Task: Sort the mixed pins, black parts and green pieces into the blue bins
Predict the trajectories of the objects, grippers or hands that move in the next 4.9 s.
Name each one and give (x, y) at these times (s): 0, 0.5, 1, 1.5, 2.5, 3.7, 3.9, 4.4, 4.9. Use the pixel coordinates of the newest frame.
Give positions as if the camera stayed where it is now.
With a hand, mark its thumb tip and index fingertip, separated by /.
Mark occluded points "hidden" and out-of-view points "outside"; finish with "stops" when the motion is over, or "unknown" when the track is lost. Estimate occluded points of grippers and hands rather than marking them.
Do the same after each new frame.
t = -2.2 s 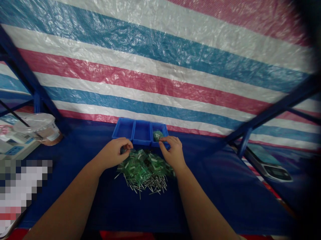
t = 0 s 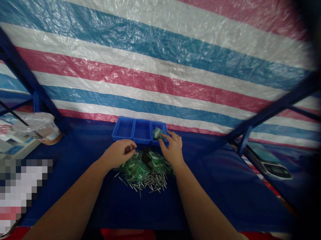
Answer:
green plastic packet: hidden hidden (129, 151) (130, 146) hidden (110, 157) (115, 152) (137, 154) (160, 133)
left hand: (134, 151)/(136, 149) (124, 152)/(128, 151) (130, 154)/(130, 150) (128, 147)/(128, 148) (126, 143)/(127, 143) (113, 152)/(115, 148) (119, 147)/(117, 144) (138, 147)/(134, 145) (138, 147)/(135, 148)
right hand: (161, 139)/(161, 134) (158, 141)/(156, 139) (159, 141)/(158, 141) (158, 143)/(156, 142) (162, 139)/(161, 135) (158, 141)/(157, 138) (157, 144)/(154, 140) (145, 156)/(139, 150) (165, 132)/(165, 131)

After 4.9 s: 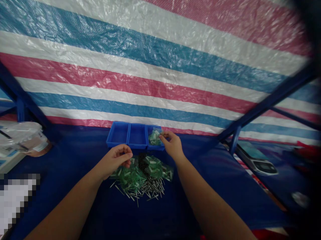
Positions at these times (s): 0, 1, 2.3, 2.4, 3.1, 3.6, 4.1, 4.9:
green plastic packet: (153, 164) (151, 162) (151, 137) (151, 136) (154, 137) (154, 137) (154, 137) hidden
green plastic packet: hidden hidden hidden hidden (129, 162) (129, 157) (135, 145) (152, 137)
left hand: (133, 154)/(130, 154) (135, 161)/(133, 161) (133, 161)/(133, 161) (132, 159)/(132, 160) (123, 156)/(124, 156) (126, 156)/(125, 157) (127, 149)/(128, 148) (129, 153)/(130, 151)
right hand: (160, 135)/(160, 135) (152, 163)/(151, 156) (153, 132)/(151, 133) (153, 132)/(151, 133) (136, 157)/(133, 152) (138, 153)/(133, 151) (143, 148)/(139, 147) (152, 131)/(154, 133)

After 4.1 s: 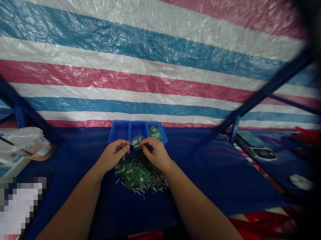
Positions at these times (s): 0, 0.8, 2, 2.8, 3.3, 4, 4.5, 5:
green plastic packet: (137, 142) (153, 133) (155, 132) (155, 132) hidden hidden hidden hidden
green plastic packet: hidden (126, 168) (125, 163) (133, 151) (152, 133) (156, 133) stops
left hand: (130, 147)/(130, 146) (132, 151)/(133, 149) (124, 157)/(124, 158) (132, 146)/(131, 147) (133, 147)/(131, 146) stops
right hand: (145, 145)/(141, 145) (152, 128)/(155, 129) (147, 147)/(144, 141) (139, 151)/(138, 145) (153, 138)/(151, 137) (158, 138)/(158, 139) (156, 139)/(154, 137) (144, 165)/(142, 158)

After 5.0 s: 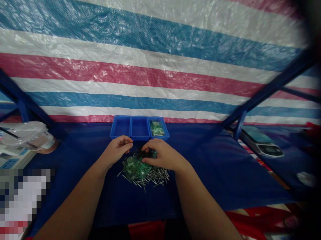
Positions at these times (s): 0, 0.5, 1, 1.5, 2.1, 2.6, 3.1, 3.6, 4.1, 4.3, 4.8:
green plastic packet: (140, 167) (139, 164) (144, 154) (156, 127) (155, 127) (156, 127) (156, 127) (156, 127) hidden hidden hidden
green plastic packet: hidden hidden (127, 162) (127, 162) (127, 162) (127, 160) (131, 152) (140, 144) (154, 127) (154, 129) (154, 126)
left hand: (134, 144)/(133, 143) (134, 145)/(133, 143) (134, 145)/(133, 143) (134, 145)/(133, 143) (127, 150)/(128, 146) (129, 161)/(128, 153) (131, 147)/(130, 142) (137, 149)/(135, 140) (136, 146)/(134, 142) (136, 147)/(135, 143) (134, 144)/(133, 141)
right hand: (145, 159)/(143, 152) (142, 169)/(136, 157) (147, 145)/(144, 145) (160, 127)/(158, 127) (157, 130)/(156, 126) (157, 130)/(157, 126) (148, 140)/(146, 134) (144, 144)/(144, 141) (156, 125)/(154, 124) (153, 126)/(151, 128) (148, 140)/(145, 136)

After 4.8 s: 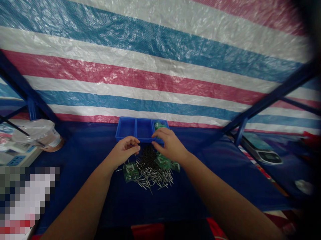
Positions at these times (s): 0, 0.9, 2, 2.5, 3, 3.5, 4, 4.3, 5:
green plastic packet: (131, 172) (130, 173) (161, 131) (161, 130) (161, 130) hidden hidden hidden hidden
green plastic packet: (162, 161) (162, 161) (162, 161) (162, 161) (163, 159) (162, 130) stops
left hand: (140, 146)/(139, 143) (137, 143)/(135, 140) stops
right hand: (154, 143)/(151, 138) (133, 178)/(125, 166) (162, 125)/(159, 125) (164, 133)/(162, 129) (166, 160)/(160, 152) (169, 134)/(163, 130) (164, 139)/(158, 133) (176, 160)/(171, 153) (169, 151)/(165, 146)

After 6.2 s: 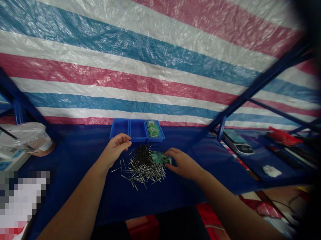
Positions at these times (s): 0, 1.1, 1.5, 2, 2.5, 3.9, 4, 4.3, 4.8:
green plastic packet: (165, 159) (154, 129) (153, 129) (153, 129) (153, 129) hidden hidden hidden hidden
green plastic packet: (156, 157) (156, 157) (156, 157) (156, 151) (159, 150) (153, 128) stops
left hand: (132, 142)/(131, 139) (131, 142)/(131, 139) (132, 142)/(131, 140) (132, 142)/(131, 139) (132, 142)/(131, 140) (132, 142)/(131, 139) (132, 142)/(131, 139) (133, 146)/(133, 143) (134, 150)/(134, 149)
right hand: (168, 164)/(164, 157) (161, 132)/(158, 132) (158, 136)/(155, 137) (162, 153)/(158, 147) (165, 151)/(162, 149) (155, 138)/(154, 139) (155, 141)/(153, 137) (157, 155)/(161, 140) (142, 184)/(154, 155)

